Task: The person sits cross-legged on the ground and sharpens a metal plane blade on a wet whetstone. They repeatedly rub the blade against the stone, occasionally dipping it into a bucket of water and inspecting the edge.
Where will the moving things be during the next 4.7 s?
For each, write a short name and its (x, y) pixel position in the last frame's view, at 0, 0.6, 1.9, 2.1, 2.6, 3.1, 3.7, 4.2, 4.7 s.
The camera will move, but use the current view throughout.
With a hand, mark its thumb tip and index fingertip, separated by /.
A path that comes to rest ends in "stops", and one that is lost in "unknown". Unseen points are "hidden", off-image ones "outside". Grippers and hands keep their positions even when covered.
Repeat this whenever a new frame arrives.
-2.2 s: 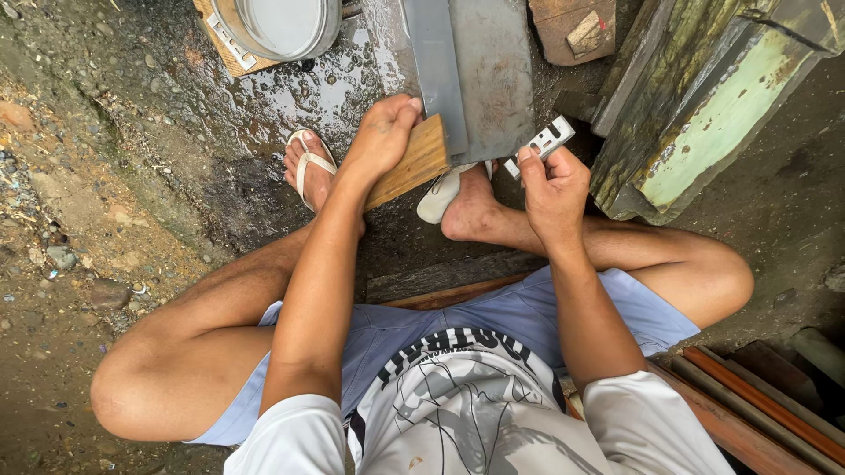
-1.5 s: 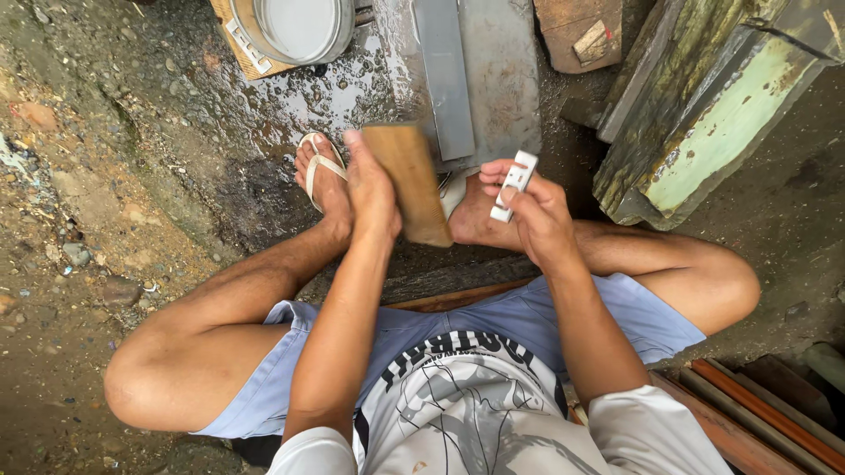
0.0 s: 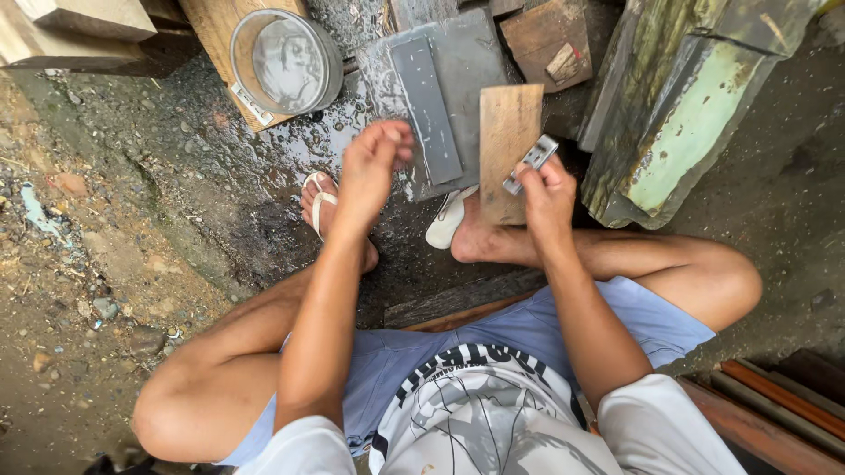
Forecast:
flat wooden blade-holder block: (507, 148) (446, 238) (415, 299) (422, 305) (428, 312) (431, 309) (431, 313) (446, 307) (463, 255)
slotted metal plane blade: (531, 164) (546, 231) (440, 240) (446, 250) (461, 262) (470, 259) (467, 269) (500, 274) (494, 232)
left hand: (403, 135)/(414, 132) (431, 242)/(428, 232) (418, 263)/(458, 284) (428, 273)/(468, 291) (438, 286)/(475, 300) (441, 286)/(476, 298) (444, 288)/(475, 304) (458, 279)/(487, 294) (466, 283)/(425, 222)
right hand: (514, 172)/(507, 171) (522, 245)/(519, 235) (466, 248)/(467, 239) (464, 251)/(465, 246) (488, 269)/(482, 260) (493, 264)/(491, 252) (499, 274)/(495, 263) (507, 291)/(500, 269) (490, 260)/(502, 251)

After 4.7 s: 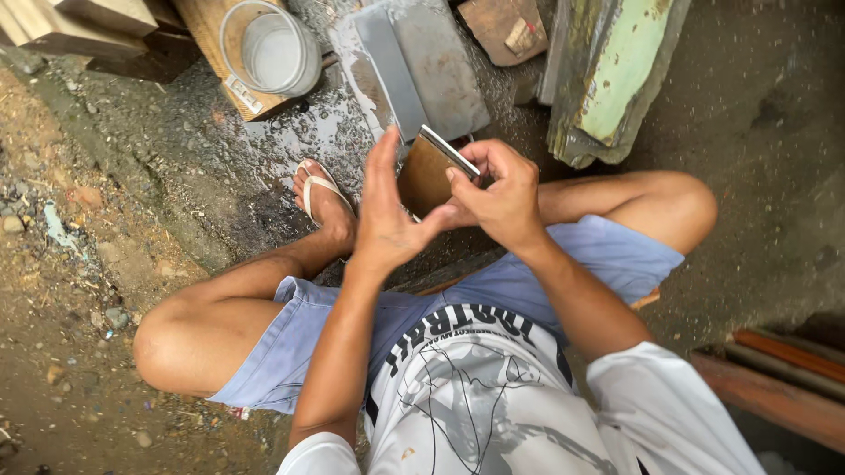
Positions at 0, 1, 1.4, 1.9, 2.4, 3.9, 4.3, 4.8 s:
flat wooden blade-holder block: (426, 178) (437, 204) (427, 220) (427, 205) (428, 195) (400, 129) (399, 124) (413, 160)
slotted metal plane blade: (450, 152) (436, 199) (409, 168) (409, 138) (408, 138) (379, 72) (379, 68) (389, 102)
left hand: (436, 210)/(385, 145) (456, 240)/(416, 162) (381, 212)/(414, 165) (391, 174)/(378, 150) (402, 170)/(381, 150) (382, 127)/(366, 111) (380, 117)/(359, 95) (380, 109)/(357, 93)
right hand: (452, 180)/(461, 169) (468, 209)/(456, 167) (438, 211)/(462, 140) (429, 195)/(446, 138) (427, 172)/(431, 140) (403, 120)/(406, 93) (401, 107)/(405, 78) (399, 105)/(402, 75)

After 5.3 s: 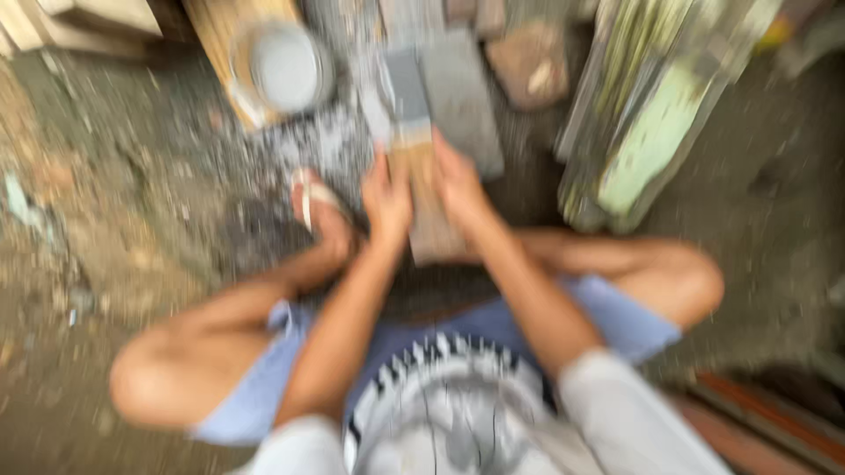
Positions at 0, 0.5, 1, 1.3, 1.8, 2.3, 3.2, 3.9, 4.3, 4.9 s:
flat wooden blade-holder block: (426, 201) (418, 160) (437, 223) (427, 171) (438, 218) (432, 180) (479, 272) (449, 202) (438, 196) (445, 236)
slotted metal plane blade: (411, 135) (402, 95) (416, 157) (405, 96) (421, 153) (415, 113) (462, 206) (435, 145) (426, 131) (433, 178)
left hand: (400, 160)/(379, 138) (402, 167)/(379, 141) (406, 157)/(381, 124) (405, 157)/(381, 126) (413, 159)/(387, 125) (414, 163)/(391, 133) (446, 247)/(428, 217) (275, 34)/(274, 50) (377, 115)/(394, 125) (421, 183)/(416, 185)
right hand: (424, 157)/(424, 118) (427, 176)/(432, 138) (438, 158)/(436, 111) (434, 153)/(436, 108) (440, 164)/(444, 120) (444, 169)/(445, 126) (484, 235)/(490, 195) (458, 182)/(472, 138) (434, 186)/(446, 139) (455, 201)/(466, 154)

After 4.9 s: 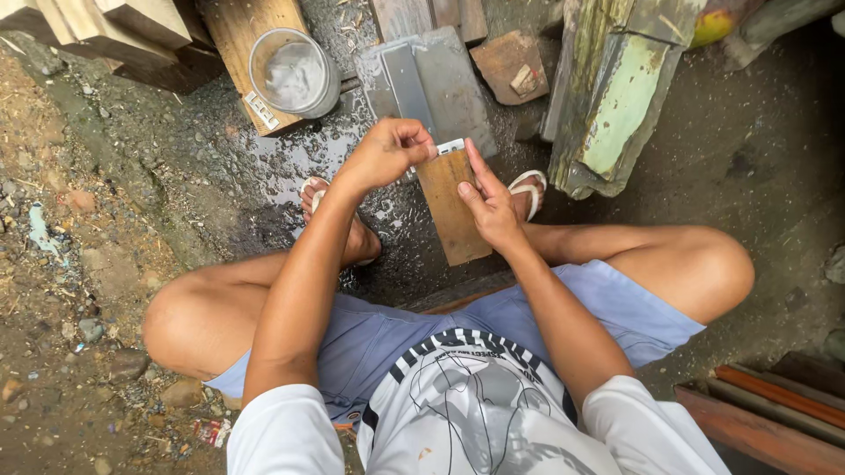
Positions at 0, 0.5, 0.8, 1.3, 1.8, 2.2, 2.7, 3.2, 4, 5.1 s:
flat wooden blade-holder block: (456, 207) (455, 183) (452, 196) (436, 177) (441, 196) (436, 172) (418, 137) (441, 191) (431, 192) (429, 132)
slotted metal plane blade: (445, 149) (440, 127) (436, 139) (418, 121) (423, 140) (415, 111) (401, 83) (425, 130) (412, 132) (412, 74)
left hand: (435, 150)/(431, 154) (411, 125)/(417, 130) (436, 188)/(412, 164) (417, 162)/(393, 139) (415, 137)/(392, 109) (405, 112)/(387, 80) (407, 160)/(389, 136) (411, 140)/(391, 106) (408, 125)/(391, 100) (407, 127)/(388, 98)
right hand: (465, 173)/(474, 131) (460, 178)/(471, 137) (460, 165)/(467, 132) (436, 146)/(440, 117) (436, 131)/(443, 101) (434, 132)/(439, 98) (430, 135)/(432, 101) (437, 129)/(442, 95) (437, 112)/(433, 80) (438, 131)/(432, 102)

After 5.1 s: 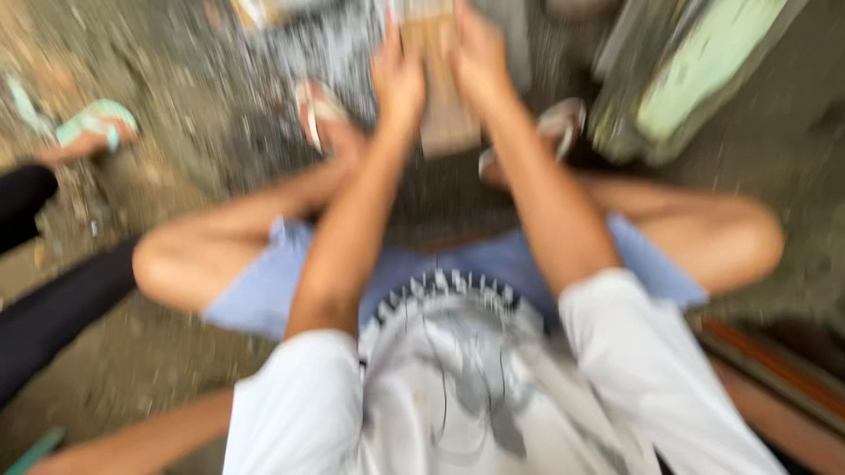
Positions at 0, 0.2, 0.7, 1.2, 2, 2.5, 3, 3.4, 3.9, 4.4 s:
flat wooden blade-holder block: (441, 86) (446, 149) (432, 107) (430, 102) (433, 85) (446, 145) (448, 128) (438, 145) (427, 144) (433, 107)
slotted metal plane blade: (424, 8) (429, 73) (412, 27) (416, 38) (419, 19) (434, 80) (436, 55) (423, 81) (408, 59) (416, 35)
left hand: (416, 78)/(393, 38) (415, 80)/(393, 35) (405, 94)/(384, 60) (410, 59)/(389, 33) (412, 46)/(387, 22) (424, 99)/(401, 71) (423, 77)/(405, 54) (416, 92)/(404, 77) (402, 49)/(384, 21) (414, 97)/(398, 75)
right hand: (451, 86)/(447, 47) (445, 72)/(450, 24) (440, 78)/(440, 45) (434, 51)/(442, 15) (439, 37)/(446, 2) (448, 89)/(461, 51) (458, 71)/(466, 27) (439, 107)/(440, 68) (439, 72)/(436, 33) (440, 103)/(440, 70)

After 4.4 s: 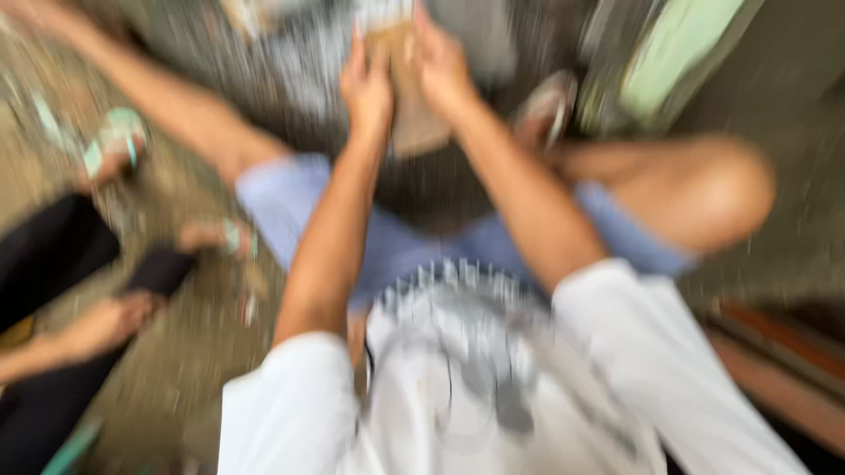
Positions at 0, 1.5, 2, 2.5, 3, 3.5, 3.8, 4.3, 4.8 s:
flat wooden blade-holder block: (408, 90) (408, 128) (386, 103) (405, 128) (410, 130) (415, 85) (424, 128) (410, 55) (406, 86)
slotted metal plane blade: (385, 16) (384, 62) (358, 42) (384, 55) (389, 57) (400, 56) (407, 55) (397, 36) (388, 18)
left hand: (385, 79)/(370, 58) (369, 54)/(353, 29) (369, 103)/(355, 78) (378, 89)/(358, 62) (380, 74)/(373, 59) (386, 81)/(367, 56) (398, 83)/(373, 53) (387, 55)/(370, 33) (383, 51)/(361, 27)
right hand: (415, 86)/(414, 52) (396, 56)/(399, 18) (395, 94)/(406, 58) (403, 85)/(410, 52) (413, 75)/(414, 31) (421, 83)/(416, 46) (427, 80)/(425, 37) (425, 87)/(424, 53) (409, 38)/outside

